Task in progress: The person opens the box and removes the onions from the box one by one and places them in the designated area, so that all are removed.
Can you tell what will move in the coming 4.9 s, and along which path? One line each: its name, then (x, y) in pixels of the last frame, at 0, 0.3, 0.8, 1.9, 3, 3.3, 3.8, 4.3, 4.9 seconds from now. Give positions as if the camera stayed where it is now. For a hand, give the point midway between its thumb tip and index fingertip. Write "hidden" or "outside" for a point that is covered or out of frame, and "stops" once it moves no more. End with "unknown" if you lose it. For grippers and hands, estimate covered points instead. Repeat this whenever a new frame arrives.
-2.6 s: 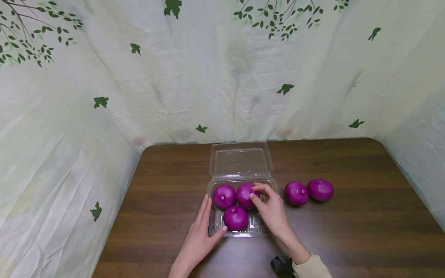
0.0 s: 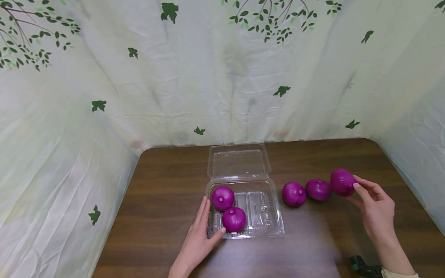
right hand: (348, 181) (351, 183) (344, 185) (342, 183) (273, 204) (259, 210) (237, 215) (226, 213) (223, 214)

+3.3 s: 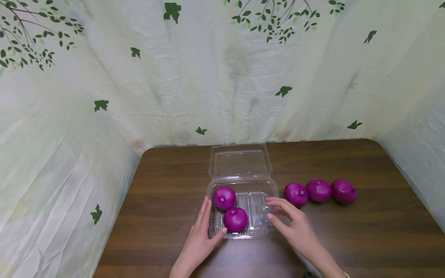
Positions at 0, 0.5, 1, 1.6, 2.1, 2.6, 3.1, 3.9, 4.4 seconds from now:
purple onion: (236, 220) (236, 220) (235, 221) (235, 220) (235, 220) (237, 220) (239, 218) (258, 213) (279, 212)
right hand: (260, 210) (239, 215) (228, 213) (225, 214) (225, 213) (226, 212) (230, 211) (253, 209) (278, 209)

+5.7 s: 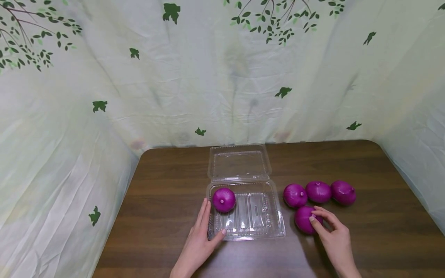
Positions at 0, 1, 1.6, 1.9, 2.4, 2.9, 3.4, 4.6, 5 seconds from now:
right hand: (305, 214) (307, 213) (305, 212) (305, 211) (300, 206) (294, 203) (258, 202) (214, 200) (213, 204)

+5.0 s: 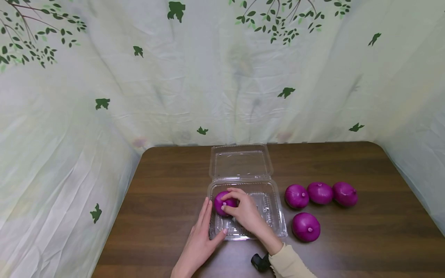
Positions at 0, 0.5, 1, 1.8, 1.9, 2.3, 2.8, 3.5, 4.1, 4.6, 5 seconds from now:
purple onion: (225, 204) (227, 205) (231, 204) (244, 208) (246, 208) (257, 210) (276, 210) (304, 209) (326, 213) (331, 218) (329, 218)
right hand: (215, 203) (217, 204) (222, 203) (238, 207) (240, 207) (252, 210) (274, 209) (304, 209) (327, 212) stops

